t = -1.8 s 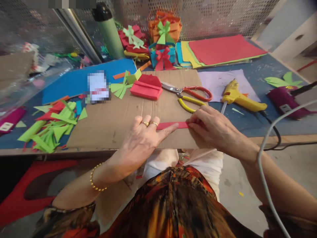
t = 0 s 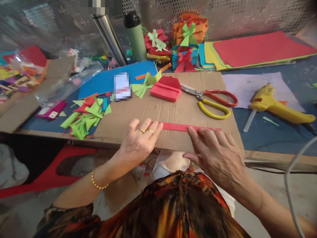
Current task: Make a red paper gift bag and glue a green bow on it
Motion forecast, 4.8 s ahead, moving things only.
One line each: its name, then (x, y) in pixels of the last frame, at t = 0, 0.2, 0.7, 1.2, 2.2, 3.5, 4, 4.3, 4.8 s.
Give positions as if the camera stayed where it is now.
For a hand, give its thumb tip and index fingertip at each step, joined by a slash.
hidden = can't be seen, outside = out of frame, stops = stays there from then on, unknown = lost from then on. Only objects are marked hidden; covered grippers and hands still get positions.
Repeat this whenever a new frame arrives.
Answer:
red paper strip: (180, 128) (181, 127) (181, 128) (181, 128) (183, 127) (189, 126) (188, 125) stops
left hand: (155, 132)/(163, 125) (153, 134)/(161, 126) (153, 135)/(161, 125) (144, 132)/(156, 121) (156, 123)/(156, 129) (167, 129)/(184, 123) (162, 126)/(181, 124) (161, 126)/(180, 124) (162, 129)/(174, 122)
right hand: (185, 149)/(190, 128) (185, 151)/(190, 129) (186, 151)/(191, 128) (188, 150)/(189, 127) (208, 135)/(203, 139) (206, 125)/(204, 131) (192, 138)/(199, 130) (219, 133)/(225, 136) (176, 151)/(182, 124)

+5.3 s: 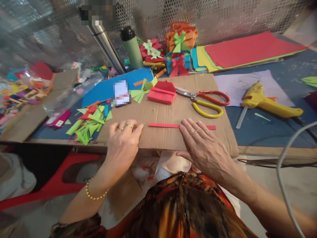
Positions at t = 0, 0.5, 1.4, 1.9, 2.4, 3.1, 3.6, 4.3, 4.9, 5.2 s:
left hand: (138, 131)/(147, 123) (186, 164)/(174, 126) (202, 168)/(186, 122) (195, 157)/(181, 123) (197, 158)/(182, 124) (180, 155)/(167, 127) (189, 160)/(177, 122) (185, 160)/(179, 124) (177, 161)/(174, 125) (169, 156)/(163, 129)
right hand: (178, 149)/(178, 125) (177, 149)/(180, 126) (183, 149)/(180, 129) (182, 149)/(184, 127) (204, 153)/(212, 129) (184, 156)/(183, 127) (182, 156)/(184, 127) (217, 155)/(220, 126) (190, 156)/(194, 126) (199, 154)/(201, 129)

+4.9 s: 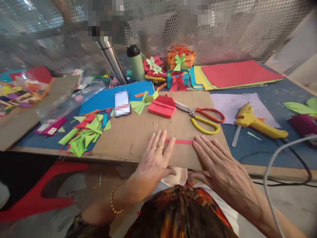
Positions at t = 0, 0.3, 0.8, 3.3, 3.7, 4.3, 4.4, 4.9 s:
red paper strip: (181, 141) (177, 143) (182, 170) (175, 126) (174, 126) (171, 127) stops
yellow hot glue gun: (253, 121) (253, 121) (253, 121) hidden hidden (214, 98) stops
left hand: (175, 175)/(173, 138) (167, 169)/(161, 142) (156, 170)/(163, 163) (182, 114)/(182, 117) (180, 112)/(179, 115) stops
right hand: (189, 172)/(192, 141) (198, 170)/(200, 145) (226, 186)/(209, 180) unknown

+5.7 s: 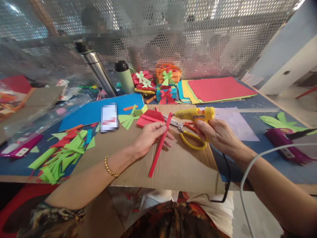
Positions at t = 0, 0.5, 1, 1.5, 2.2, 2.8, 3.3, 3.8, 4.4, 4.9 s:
red paper strip: (160, 145) (160, 145) (160, 145) (160, 144) (158, 143) (161, 141) (161, 140) (161, 138) (165, 140) (163, 135)
yellow hot glue gun: (198, 117) (199, 116) (197, 118) (195, 120) (193, 121) (193, 122) (194, 122) (192, 124) (191, 125) (188, 130)
left hand: (169, 127)/(169, 130) (170, 127)/(169, 131) (169, 127)/(169, 131) (168, 127)/(168, 130) (167, 125)/(167, 127) (167, 129)/(170, 124) (167, 129)/(168, 123) (166, 127)/(168, 120) (167, 126)/(165, 126) (162, 121)/(161, 123)
right hand: (191, 119)/(204, 139) (192, 118)/(205, 137) (190, 122)/(204, 138) (190, 122)/(204, 141) (189, 126)/(204, 138) (188, 126)/(204, 141) (188, 126)/(204, 139) (187, 128)/(203, 140) (187, 128)/(203, 141) (184, 134)/(202, 147)

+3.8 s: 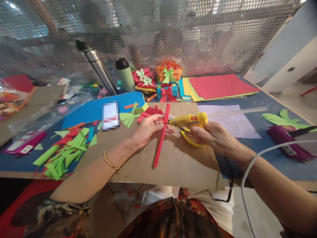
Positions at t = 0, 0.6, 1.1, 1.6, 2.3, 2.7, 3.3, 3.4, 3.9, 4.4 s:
red paper strip: (162, 136) (166, 137) (164, 133) (163, 134) (160, 131) (160, 131) (158, 128) stops
yellow hot glue gun: (192, 122) (191, 122) (189, 127) (189, 129) (188, 134) (188, 133) (187, 140) (186, 139) (187, 139) (188, 137)
left hand: (167, 125)/(169, 118) (168, 123)/(166, 123) (163, 119)/(162, 121) (164, 120)/(162, 121) (161, 117)/(160, 117) (161, 116)/(159, 117) (157, 114)/(158, 114) stops
right hand: (188, 125)/(203, 137) (187, 125)/(204, 138) (184, 131)/(202, 145) (185, 133)/(198, 144) (185, 142)/(195, 148) (185, 141)/(190, 146) (183, 148)/(193, 154) (184, 147)/(194, 154) (184, 146)/(194, 152) (185, 146)/(191, 151)

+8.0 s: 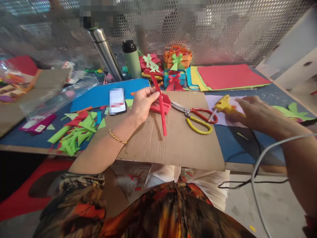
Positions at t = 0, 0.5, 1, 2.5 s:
red paper strip: (161, 104) (156, 93) (156, 95) (173, 125)
left hand: (160, 93)/(160, 94) (153, 83)/(152, 84) (155, 85)/(153, 88) (175, 102)/(171, 108)

